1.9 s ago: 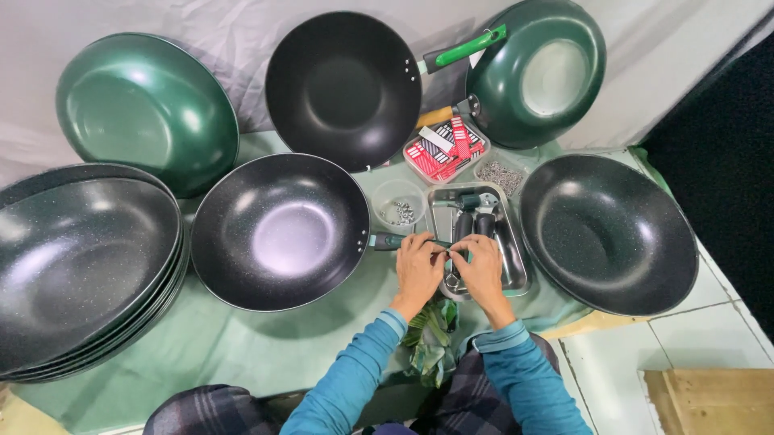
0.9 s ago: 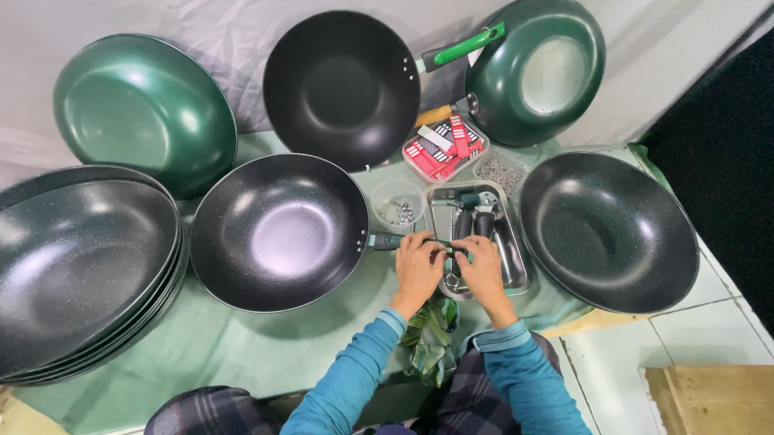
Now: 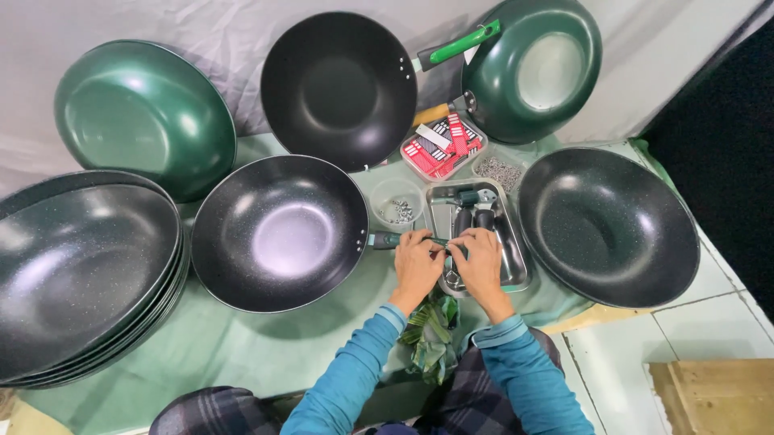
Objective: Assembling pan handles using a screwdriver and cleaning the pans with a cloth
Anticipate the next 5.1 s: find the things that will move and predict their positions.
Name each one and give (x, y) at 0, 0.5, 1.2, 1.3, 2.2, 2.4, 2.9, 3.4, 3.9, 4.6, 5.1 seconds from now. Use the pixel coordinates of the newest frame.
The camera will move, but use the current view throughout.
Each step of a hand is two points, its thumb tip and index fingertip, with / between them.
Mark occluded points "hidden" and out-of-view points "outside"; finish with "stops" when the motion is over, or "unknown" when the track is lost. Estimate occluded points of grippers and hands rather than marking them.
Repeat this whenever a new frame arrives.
green wok with black handle and red tag: (282, 233) (282, 233) (282, 233) (282, 233) (282, 233) (282, 233) (277, 233) (267, 243) (305, 252) (302, 233) (306, 258)
green patterned cloth: (432, 335) (432, 335) (432, 335) (432, 335) (432, 335) (432, 335) (432, 335) (413, 336) (421, 316) (435, 294) (248, 185)
left hand: (443, 252)/(440, 252) (441, 251)/(439, 252) (440, 250)/(437, 251) (440, 250)/(438, 252) (439, 246)/(437, 246) (430, 244)/(426, 242) (341, 281)/(332, 264) (327, 279)/(321, 281) (256, 241)/(267, 252) (222, 199)/(233, 196) (244, 211)/(256, 216)
right hand: (448, 247)/(452, 246) (444, 246)/(449, 247) (444, 245)/(449, 246) (444, 245)/(449, 246) (444, 244)/(446, 244) (444, 243)/(446, 241) (434, 252)/(429, 245) (413, 318)/(414, 300) (407, 340)/(411, 306) (456, 289)/(466, 251) (243, 113)/(285, 23)

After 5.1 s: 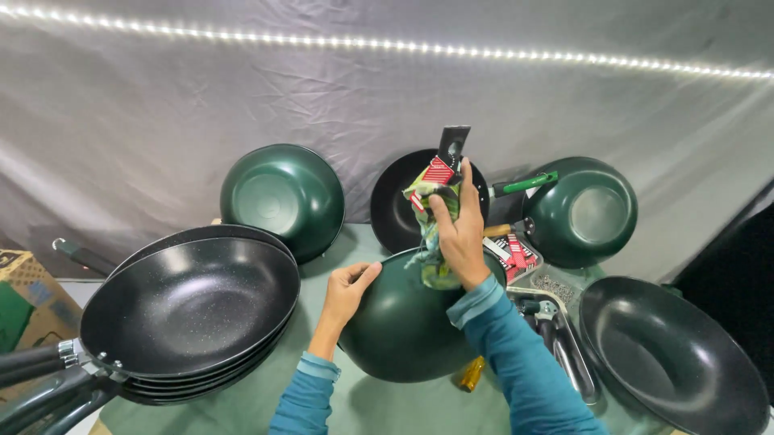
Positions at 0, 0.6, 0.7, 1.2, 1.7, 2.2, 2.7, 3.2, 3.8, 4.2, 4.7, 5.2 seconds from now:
green wok with black handle and red tag: (414, 312) (410, 311) (409, 311) (408, 311) (411, 311) (411, 312) (413, 315) (412, 314) (418, 319) (418, 321) (420, 322) (425, 324)
green patterned cloth: (435, 232) (415, 247) (420, 230) (417, 245) (415, 241) (420, 205) (436, 186) (438, 205) (436, 233) (434, 206) (435, 217) (450, 222)
left hand: (377, 268)/(381, 275) (384, 268)/(386, 271) (383, 268)/(387, 272) (383, 270)/(387, 273) (383, 270)/(387, 274) (384, 270)/(388, 275) (387, 271)/(390, 276) (390, 272)/(391, 277) (393, 274)/(396, 281) (392, 280)/(388, 280) (393, 275)/(394, 280) (400, 276)/(401, 279)
right hand: (429, 198)/(463, 160) (407, 219)/(438, 176) (413, 198)/(447, 156) (409, 218)/(450, 178) (406, 212)/(449, 176) (408, 185)/(461, 148) (412, 172)/(466, 136) (415, 195)/(455, 162) (421, 220)/(466, 155) (426, 199)/(463, 134) (415, 190)/(455, 150) (427, 187)/(465, 153)

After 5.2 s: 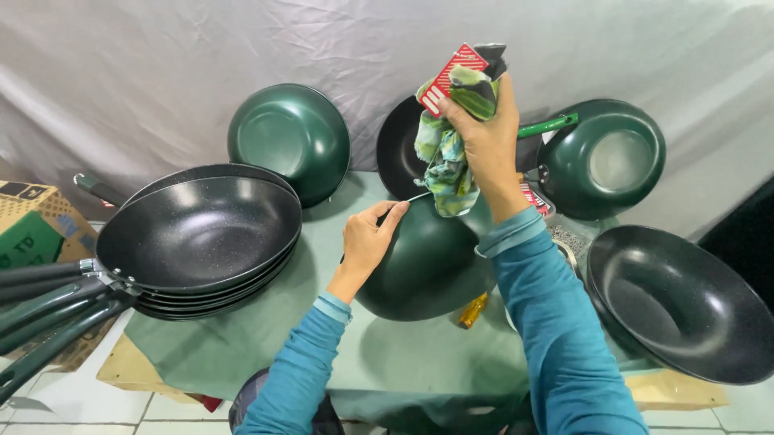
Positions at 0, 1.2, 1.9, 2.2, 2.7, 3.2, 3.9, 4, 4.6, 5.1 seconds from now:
green wok with black handle and red tag: (428, 254) (428, 239) (428, 241) (421, 248) (425, 241) (422, 240) (423, 242) (423, 241) (420, 241) (416, 242)
green patterned cloth: (452, 139) (455, 122) (446, 135) (421, 161) (392, 148) (366, 126) (366, 131) (373, 148) (374, 149) (378, 163)
left hand: (403, 205)/(405, 210) (384, 203)/(379, 220) (381, 203)/(383, 223) (386, 202)/(387, 224) (382, 207)/(387, 222) (376, 206)/(381, 220) (379, 217)/(376, 219) (377, 204)/(377, 235) (382, 205)/(376, 238) (365, 224)/(372, 210)
right hand: (430, 105)/(471, 65) (442, 85)/(492, 43) (426, 108)/(475, 71) (395, 144)/(444, 94) (364, 132)/(407, 75) (332, 115)/(377, 54) (342, 128)/(378, 67) (346, 146)/(383, 88) (349, 143)/(388, 92) (337, 177)/(361, 111)

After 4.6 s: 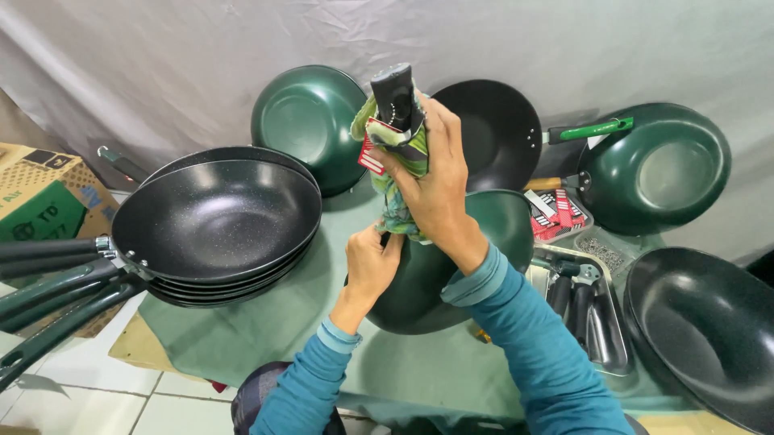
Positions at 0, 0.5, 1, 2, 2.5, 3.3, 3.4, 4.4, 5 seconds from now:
green wok with black handle and red tag: (438, 261) (434, 259) (421, 252) (440, 259) (445, 247) stops
green patterned cloth: (394, 160) (397, 175) (478, 177) (496, 214) (537, 192) (452, 230) (451, 231) (450, 240) (452, 260)
left hand: (400, 218)/(389, 254) (380, 235)/(389, 219) (361, 208)/(369, 223) (379, 220)/(372, 251) (365, 225)/(374, 230) (367, 230)/(377, 236) (368, 232)/(379, 237) (361, 222)/(360, 234) (361, 226)/(363, 242)
right hand: (367, 150)/(415, 95) (351, 185)/(383, 115) (474, 146)/(490, 130) (463, 174)/(478, 169) (600, 136)/(542, 141) (397, 232)/(392, 212) (391, 226)/(386, 210) (398, 242)/(405, 208) (406, 258)/(391, 247)

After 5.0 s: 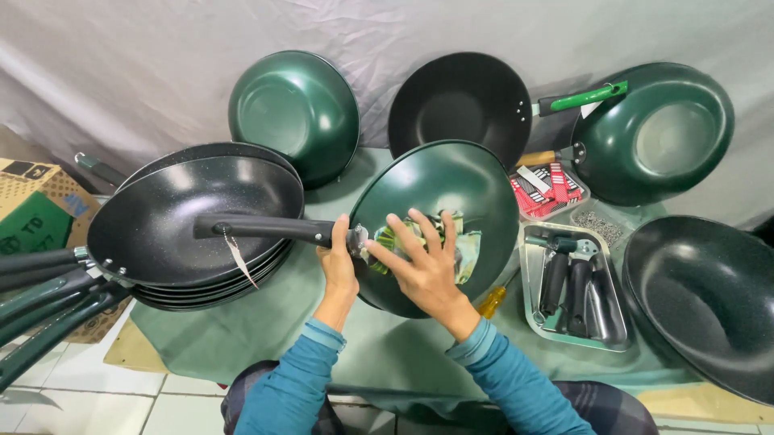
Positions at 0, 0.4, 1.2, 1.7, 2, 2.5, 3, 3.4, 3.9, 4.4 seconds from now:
green patterned cloth: (433, 244) (437, 211) (419, 295) (487, 244) (425, 273) (503, 225) (476, 172) (504, 257) (501, 261) (475, 264)
left hand: (342, 214)/(346, 230) (347, 211)/(350, 226) (361, 207)/(360, 218) (353, 212)/(351, 225) (353, 214)/(353, 233) (358, 215)/(364, 239) stops
right hand: (386, 246)/(369, 235) (396, 201)/(392, 184) (372, 307)/(360, 299) (498, 239)/(503, 214) (396, 283)/(390, 267) (510, 226)/(522, 199) (466, 154)/(463, 134) (518, 245)/(519, 238) (517, 246)/(525, 234) (478, 264)/(492, 239)

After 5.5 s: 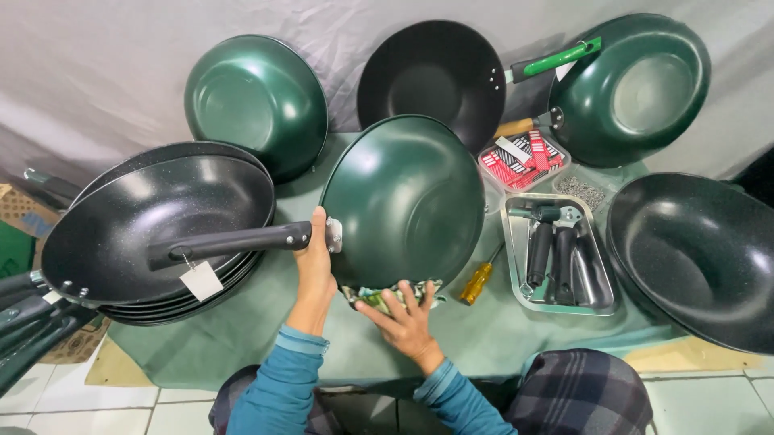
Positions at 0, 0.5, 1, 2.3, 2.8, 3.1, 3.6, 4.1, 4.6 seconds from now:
green wok with black handle and red tag: (402, 208) (403, 212) (402, 214) (412, 221) (414, 219) (412, 218) (398, 217) (393, 216) (385, 218)
green patterned cloth: (389, 296) (474, 248) (397, 192) (464, 154) (483, 259) (450, 202) (463, 229) (437, 256) (369, 219)
left hand: (317, 211)/(327, 231) (321, 207)/(333, 228) (322, 212)/(333, 229) (328, 216)/(340, 240) (326, 211)/(337, 234) (325, 212)/(338, 236) (317, 213)/(326, 232) stops
right hand: (372, 308)/(357, 302) (494, 220)/(500, 214) (372, 184)/(369, 157) (457, 127)/(457, 115) (505, 230)/(505, 225) (449, 199)/(459, 169) (464, 223)/(479, 203) (436, 257)/(442, 232) (341, 215)/(333, 193)

